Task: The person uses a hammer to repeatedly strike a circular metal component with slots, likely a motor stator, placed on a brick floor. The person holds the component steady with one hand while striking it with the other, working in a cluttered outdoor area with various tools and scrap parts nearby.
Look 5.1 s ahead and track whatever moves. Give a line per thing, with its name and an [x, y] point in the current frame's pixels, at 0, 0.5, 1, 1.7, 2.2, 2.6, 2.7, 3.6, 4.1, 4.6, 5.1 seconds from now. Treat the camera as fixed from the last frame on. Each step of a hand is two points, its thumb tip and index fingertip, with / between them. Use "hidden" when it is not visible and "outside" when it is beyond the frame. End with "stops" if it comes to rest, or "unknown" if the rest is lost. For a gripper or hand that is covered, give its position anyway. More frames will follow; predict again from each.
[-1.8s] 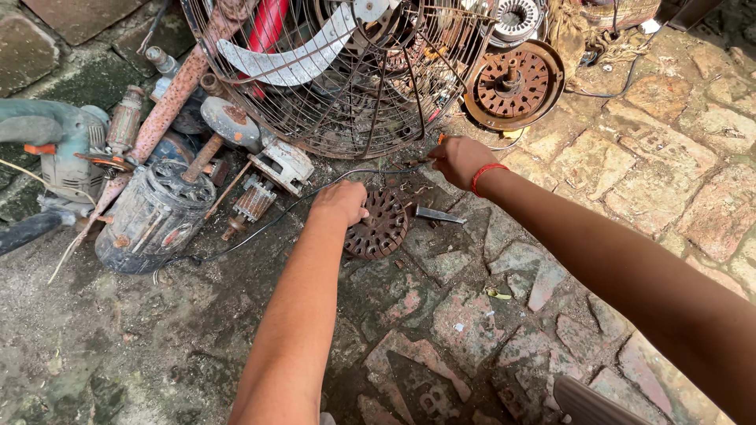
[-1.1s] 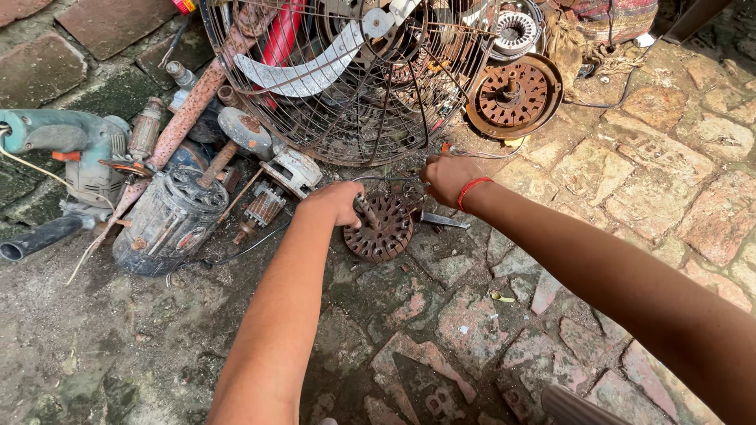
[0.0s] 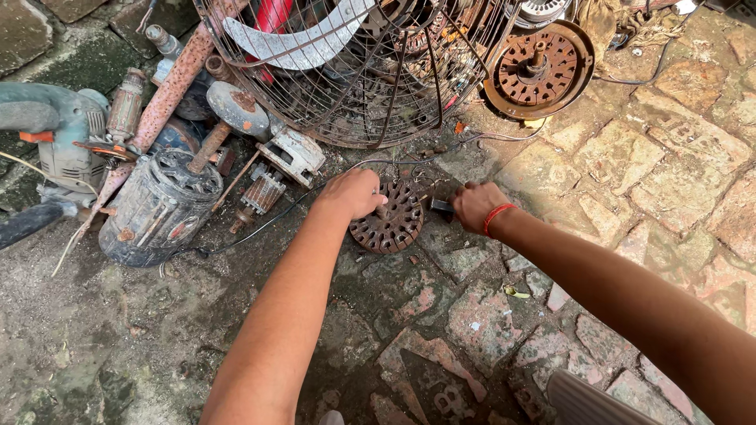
dark steel chisel bar: [449, 208] [464, 196] [463, 192] [438, 199] [431, 198] [426, 199] [425, 202] [420, 184] [429, 163] [443, 137] [441, 129]
left hand: [384, 203]/[375, 193] [387, 214]/[374, 212] [387, 211]/[379, 206] [397, 193]/[378, 200] [396, 208]/[389, 200] [402, 199]/[390, 187] [398, 197]/[388, 188] [399, 202]/[389, 192] [404, 203]/[395, 196] [396, 199]/[389, 191] [392, 199]/[384, 194]
right hand: [462, 207]/[473, 206] [470, 187]/[479, 192] [474, 186]/[475, 179] [459, 200]/[451, 191] [435, 206]/[446, 201] [430, 213]/[444, 202] [428, 214]/[442, 207] [426, 194]/[438, 189] [436, 178]/[452, 176] [448, 159]/[457, 167] [449, 158]/[459, 165]

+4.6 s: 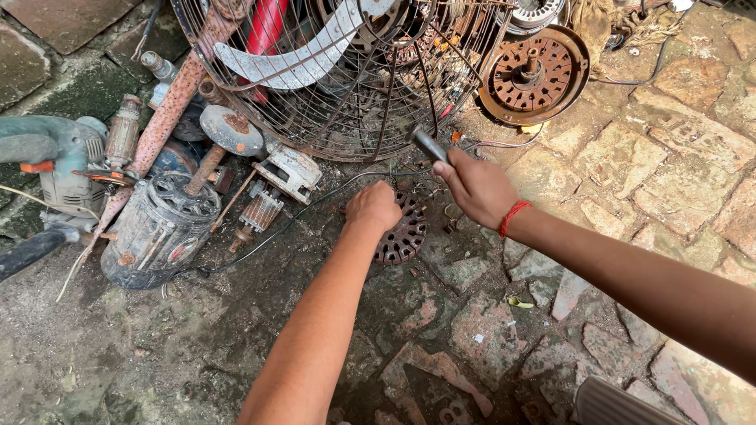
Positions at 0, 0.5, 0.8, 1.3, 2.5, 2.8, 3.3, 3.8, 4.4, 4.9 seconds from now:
dark steel chisel bar: [433, 149] [431, 141] [419, 182] [429, 145] [438, 132] [433, 210] [433, 189] [452, 78] [442, 137] [432, 221]
left hand: [392, 209]/[386, 201] [389, 210]/[381, 205] [382, 210]/[375, 206] [383, 209]/[374, 212] [383, 207]/[374, 214] [385, 210]/[378, 216] [391, 215]/[384, 207] [393, 207]/[384, 195] [384, 202]/[373, 193] [392, 194]/[380, 190]
right hand: [442, 169]/[452, 175] [443, 168]/[454, 173] [428, 196]/[450, 199] [443, 163]/[463, 166] [434, 165]/[444, 169] [447, 222]/[462, 217] [441, 199]/[458, 207] [471, 105]/[463, 130] [453, 165]/[457, 177] [440, 237]/[460, 238]

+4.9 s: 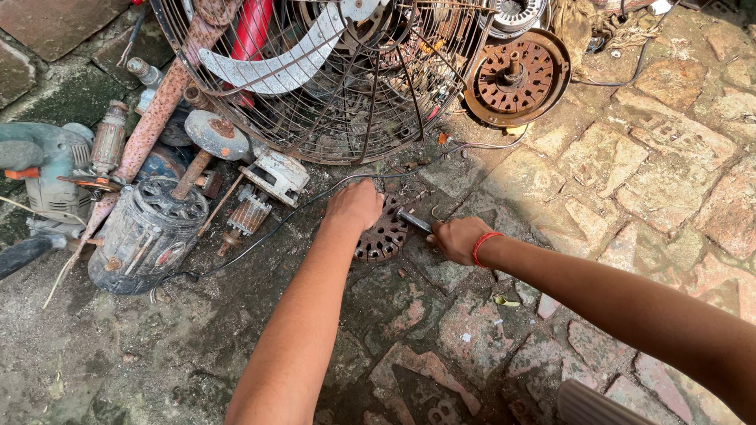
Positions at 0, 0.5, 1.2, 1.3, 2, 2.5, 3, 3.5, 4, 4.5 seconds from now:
dark steel chisel bar: [419, 223] [418, 229] [427, 110] [417, 189] [415, 224] [414, 221] [414, 190] [423, 234] [424, 176] [414, 215]
left hand: [379, 196]/[367, 193] [363, 209]/[361, 202] [358, 197]/[355, 201] [355, 196]/[353, 205] [359, 198]/[355, 212] [364, 190]/[349, 199] [363, 206]/[360, 206] [354, 195]/[356, 207] [353, 193]/[351, 204] [357, 193]/[354, 195]
right hand: [427, 239]/[447, 240] [426, 241]/[447, 246] [431, 146]/[430, 168] [416, 208]/[432, 216] [419, 243]/[439, 245] [424, 236]/[440, 243] [419, 201]/[430, 222] [428, 240]/[447, 243] [423, 205]/[434, 210] [426, 228]/[444, 237]

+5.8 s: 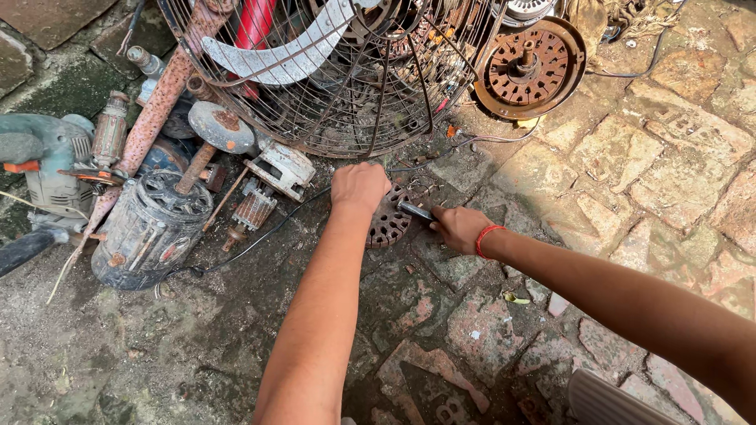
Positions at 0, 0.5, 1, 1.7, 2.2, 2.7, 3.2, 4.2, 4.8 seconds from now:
dark steel chisel bar: [419, 213] [414, 134] [417, 211] [416, 218] [418, 181] [440, 60] [412, 171] [416, 195] [443, 96]
left hand: [376, 183]/[373, 184] [373, 178]/[367, 184] [373, 183]/[365, 192] [381, 183]/[376, 192] [365, 196]/[359, 197] [363, 180]/[356, 189] [359, 185]/[356, 201] [361, 182]/[350, 187] [360, 183]/[351, 187]
right hand: [430, 225]/[440, 221] [422, 146]/[431, 167] [427, 224]/[445, 226] [426, 229]/[446, 223] [427, 187]/[444, 200] [457, 95]/[448, 118] [424, 187]/[439, 196] [426, 198]/[446, 199] [444, 132]/[440, 151]

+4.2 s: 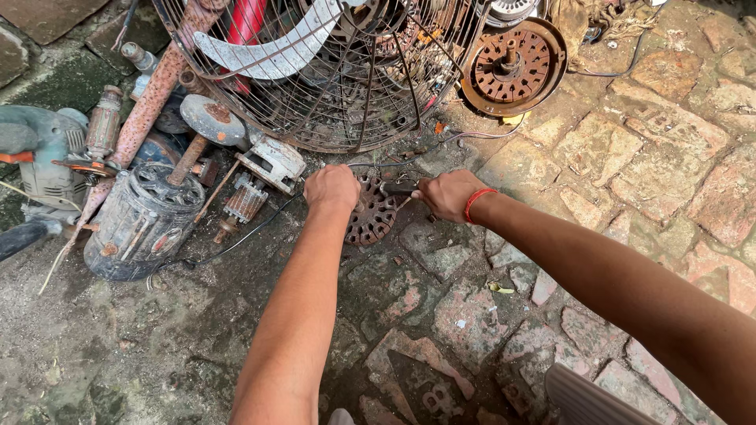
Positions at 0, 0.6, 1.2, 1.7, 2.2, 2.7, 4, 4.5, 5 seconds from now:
dark steel chisel bar: [405, 191] [428, 93] [406, 112] [416, 196] [410, 207] [440, 219] [398, 189] [400, 193] [388, 213]
left hand: [352, 179]/[342, 184] [351, 179]/[342, 184] [350, 183]/[347, 199] [355, 181]/[351, 186] [365, 185]/[349, 189] [366, 207]/[352, 209] [366, 215]/[366, 204] [365, 214]/[364, 200] [366, 215]/[370, 198]
right hand: [414, 194]/[434, 195] [428, 127]/[425, 146] [413, 138]/[421, 154] [430, 208]/[444, 208] [419, 215]/[441, 219] [454, 219]/[467, 227] [396, 195]/[393, 179] [397, 201]/[395, 184] [398, 217]/[386, 208]

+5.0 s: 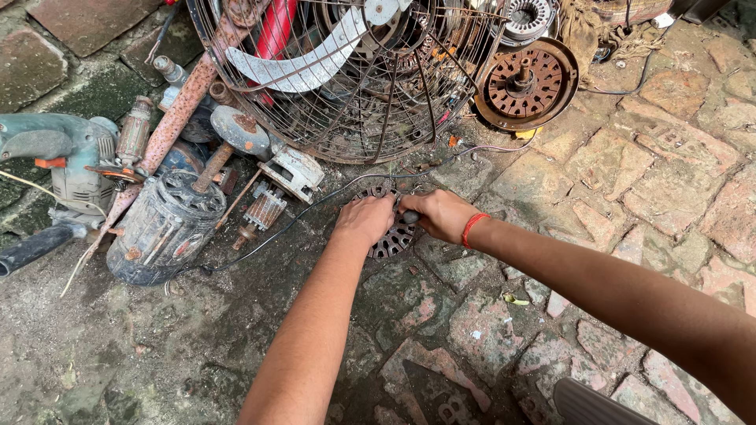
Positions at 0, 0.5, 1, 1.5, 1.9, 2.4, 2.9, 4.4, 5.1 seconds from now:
dark steel chisel bar: [409, 217] [421, 197] [416, 196] [415, 200] [421, 197] [424, 186] [423, 195] [431, 182] [420, 183]
right hand: [418, 221]/[406, 212] [417, 204]/[419, 189] [415, 205]/[412, 191] [418, 209]/[406, 189] [415, 204]/[417, 191] [420, 195]/[421, 179] [425, 201]/[420, 186] [429, 189]/[432, 176] [414, 190]/[425, 177]

